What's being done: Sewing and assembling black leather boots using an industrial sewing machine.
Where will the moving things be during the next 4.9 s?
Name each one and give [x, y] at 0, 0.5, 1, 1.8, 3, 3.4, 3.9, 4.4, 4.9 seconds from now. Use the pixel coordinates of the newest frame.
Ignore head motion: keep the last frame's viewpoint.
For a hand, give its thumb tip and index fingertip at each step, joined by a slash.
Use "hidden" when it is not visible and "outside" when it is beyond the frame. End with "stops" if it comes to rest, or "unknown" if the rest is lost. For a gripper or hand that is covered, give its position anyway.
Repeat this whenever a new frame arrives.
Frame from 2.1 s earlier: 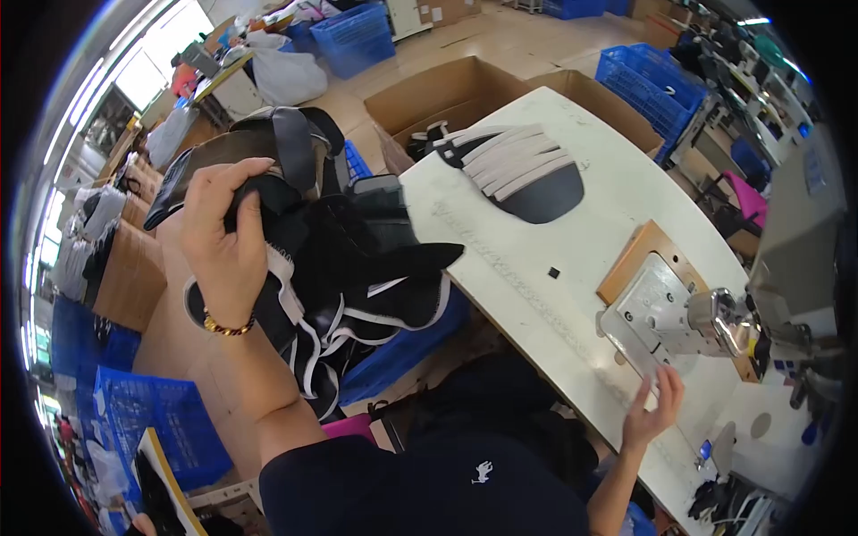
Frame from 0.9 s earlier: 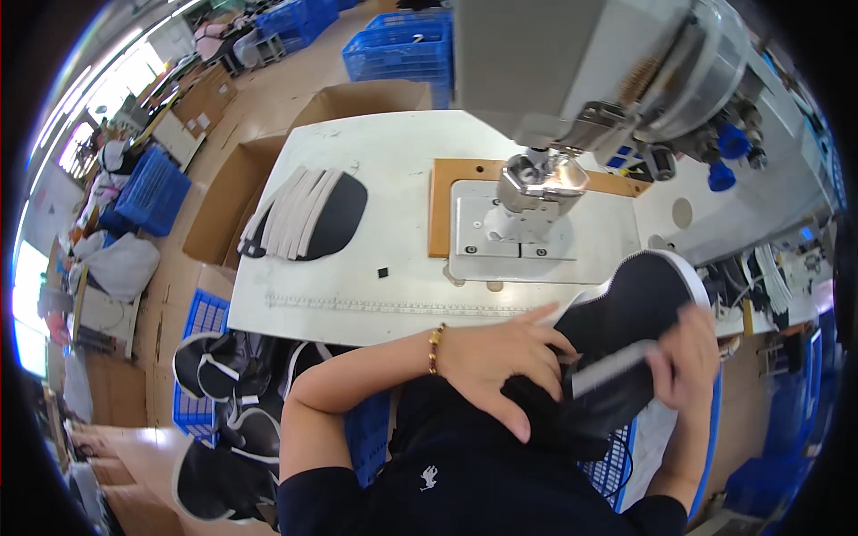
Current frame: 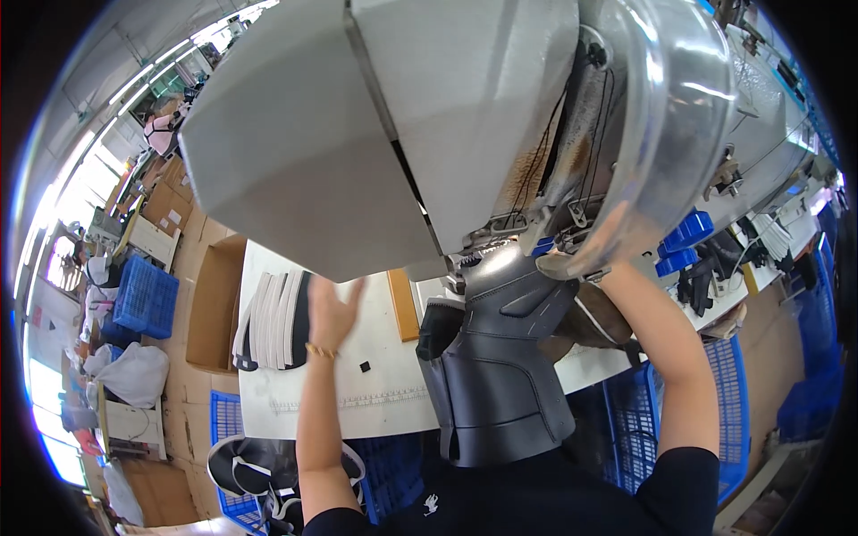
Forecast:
black leather boot upper: [503, 362] [502, 368] [500, 375] [501, 408] [504, 373] [509, 375] [506, 364] [519, 351] [509, 353]
black leather heel piece with white trim: [300, 322] [317, 336] [360, 325] [368, 336] [422, 301] [437, 304] [411, 318] [416, 311] [425, 314]
left hand: [358, 290]/[341, 277] [326, 298]/[300, 275] [388, 340]/[364, 290] [461, 344]/[471, 307] [467, 326]/[477, 283] [473, 326]/[480, 284] [445, 371]/[428, 328] [482, 346]/[477, 300] [469, 387]/[455, 340]
right hand: [546, 266]/[548, 225] [577, 284]/[578, 241] [571, 283]/[571, 235] [581, 328]/[582, 269] [552, 303]/[548, 220] [551, 307]/[544, 218] [596, 307]/[588, 280] [594, 230]/[599, 227] [504, 331]/[490, 317]

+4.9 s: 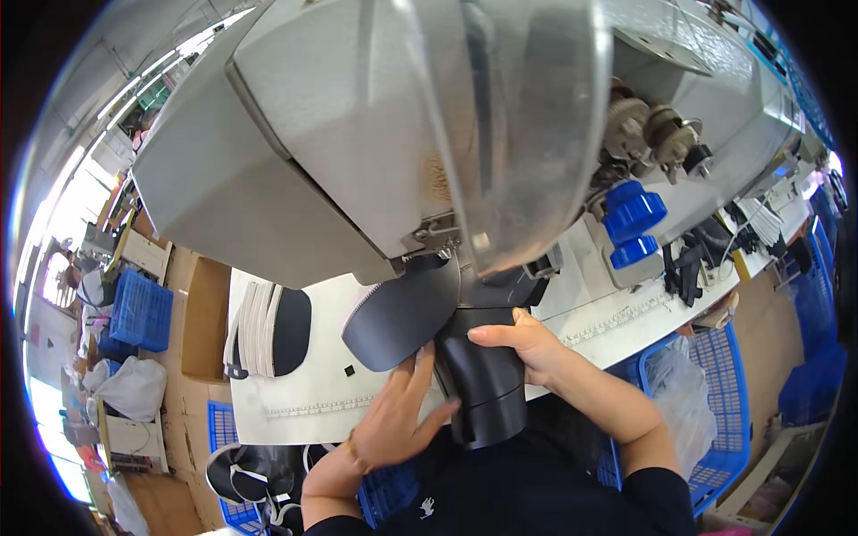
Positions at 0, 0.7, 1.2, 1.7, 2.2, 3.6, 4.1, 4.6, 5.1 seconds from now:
black leather boot upper: [483, 355] [472, 358] [470, 364] [480, 363] [486, 356] [483, 340] [490, 335] [495, 339] [505, 351]
black leather heel piece with white trim: [398, 319] [368, 318] [351, 321] [348, 326] [355, 328] [359, 302] [384, 293] [378, 306] [391, 298]
left hand: [445, 390]/[428, 344] [420, 343]/[442, 314] [426, 334]/[441, 304] [428, 319]/[441, 287] [430, 319]/[439, 291] [415, 324]/[432, 302] [426, 316]/[434, 290] [428, 326]/[439, 309] [441, 322]/[445, 308]
right hand: [475, 333]/[462, 319] [475, 334]/[460, 314] [473, 321]/[461, 305] [476, 304]/[473, 284] [500, 292]/[495, 284] [470, 374]/[456, 352] [493, 331]/[493, 310] [493, 335]/[497, 309] [507, 319]/[505, 295]

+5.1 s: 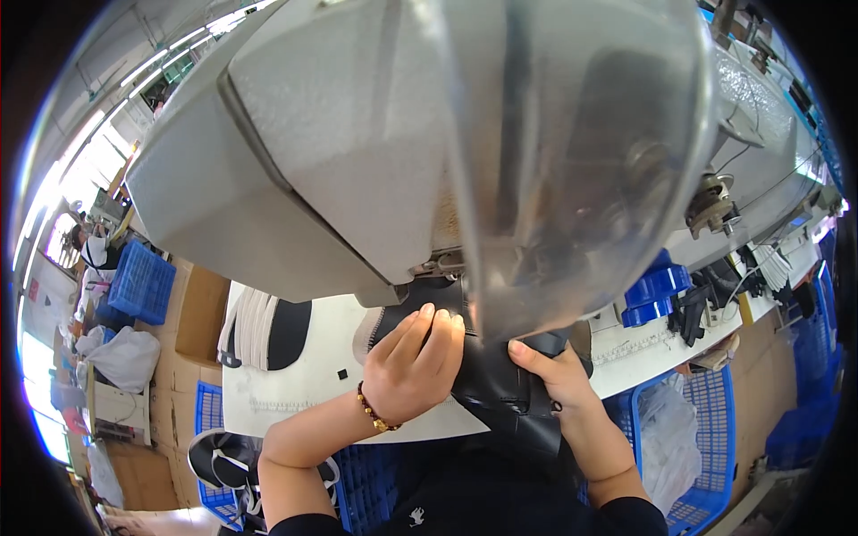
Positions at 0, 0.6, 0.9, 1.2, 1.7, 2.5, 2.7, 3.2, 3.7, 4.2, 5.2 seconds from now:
black leather boot upper: [507, 375] [518, 382] [524, 380] [526, 362] [563, 368] [517, 335] [514, 339] [493, 342] [500, 342] [495, 328] [488, 340]
black leather heel piece with white trim: [399, 308] [383, 319] [375, 322] [369, 318] [385, 307] [411, 288] [421, 288] [421, 292] [426, 289] [428, 287] [435, 290]
left hand: [447, 339]/[452, 326] [448, 321]/[455, 303] [447, 319]/[450, 310] [443, 317]/[448, 307] [417, 330]/[441, 314] [420, 318]/[444, 290] [433, 336]/[451, 320] [435, 342]/[446, 327] [438, 337]/[449, 318] [423, 324]/[438, 305] [435, 327]/[451, 308]
right hand: [513, 344]/[513, 318] [521, 319]/[515, 303] [516, 316]/[515, 296] [518, 303]/[516, 286] [523, 274]/[524, 257] [511, 330]/[501, 319] [513, 328]/[501, 321] [502, 335]/[494, 325] [506, 323]/[494, 316] [498, 322]/[489, 320] [523, 307]/[518, 297]

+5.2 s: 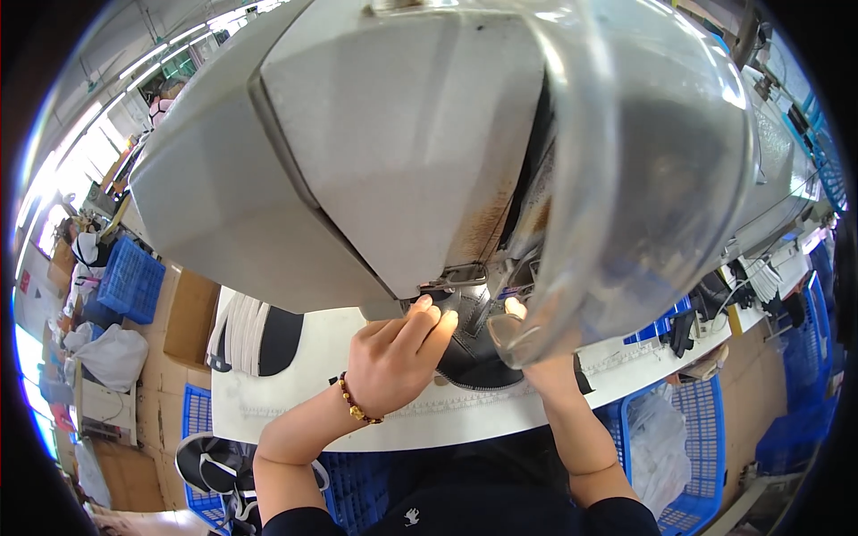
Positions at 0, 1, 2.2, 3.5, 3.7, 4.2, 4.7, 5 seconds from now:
black leather boot upper: [483, 351] [484, 338] [474, 310] [485, 305] [482, 300] [472, 286] [307, 160] [189, 262]
black leather heel piece with white trim: [432, 300] [432, 299] [434, 302] hidden hidden hidden [326, 195] [145, 286]
left hand: [431, 338]/[447, 319] [415, 336]/[440, 311] [431, 334]/[442, 321] [441, 339]/[457, 318] [433, 331]/[445, 311] [378, 280]/[383, 272] [305, 200]/[296, 184] [162, 333]/[146, 329]
right hand: [518, 318]/[513, 309] [488, 357]/[477, 337] [485, 345]/[478, 335] [505, 324]/[507, 306] [502, 308]/[504, 293] [534, 299]/[531, 298] [551, 258]/[555, 235] [542, 289]/[540, 267]

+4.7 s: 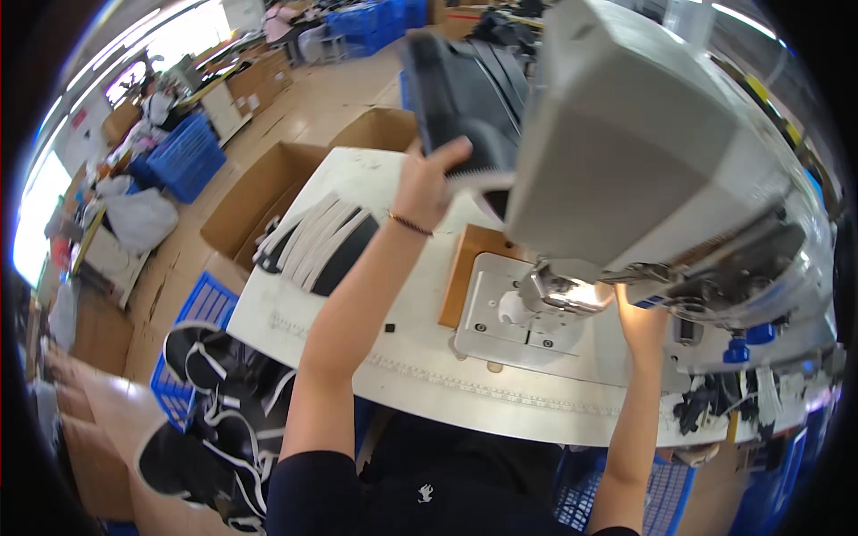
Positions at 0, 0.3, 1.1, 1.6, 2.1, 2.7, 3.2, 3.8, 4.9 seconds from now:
black leather boot upper: [466, 114] [296, 150] hidden hidden hidden hidden hidden hidden hidden
black leather heel piece with white trim: [480, 154] [236, 152] hidden hidden hidden hidden hidden hidden hidden
black leather boot upper: [275, 395] [275, 395] [291, 386] [286, 383] [287, 383] [289, 380] [289, 394] [284, 398] [253, 439]
left hand: [467, 148]/[459, 129] [232, 205]/[214, 194] [265, 356]/[259, 363] [266, 354]/[264, 367] [267, 353]/[265, 367] [265, 354]/[270, 369] [265, 367]/[266, 375] [232, 392]/[244, 403] [125, 382]/[159, 390]
right hand: [627, 302]/[640, 284] [613, 324]/[619, 305] [584, 352]/[585, 341] [580, 351]/[581, 343] [581, 350]/[581, 341] [577, 319]/[578, 317] [578, 321]/[578, 316] [585, 315]/[584, 308] [431, 354]/[431, 325]

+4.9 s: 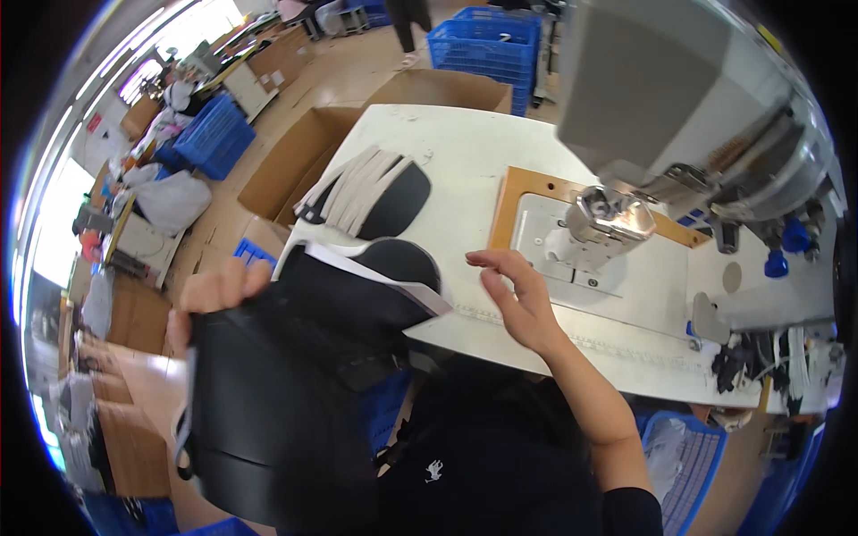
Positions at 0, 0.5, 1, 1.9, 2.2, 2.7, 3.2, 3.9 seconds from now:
black leather boot upper: [295, 382] [535, 334] [567, 323] [561, 336] [558, 330] [551, 328] [557, 338] [539, 337]
black boot upper with full white trim: hidden hidden hidden [371, 51] [371, 51] [371, 51] [471, 170] [336, 91]
left hand: [161, 318]/[198, 325] [484, 306]/[464, 275] [522, 339]/[548, 283] [542, 302]/[537, 295] [539, 303]/[536, 292] [405, 231]/[373, 204] [387, 146]/[426, 165] [268, 101]/[285, 77]
right hand: [478, 282]/[477, 256] [636, 295]/[630, 303] [628, 259]/[631, 279] [611, 255]/[613, 281] [610, 254]/[611, 279] [605, 268]/[605, 281] [605, 286]/[607, 298] [606, 318]/[619, 326]

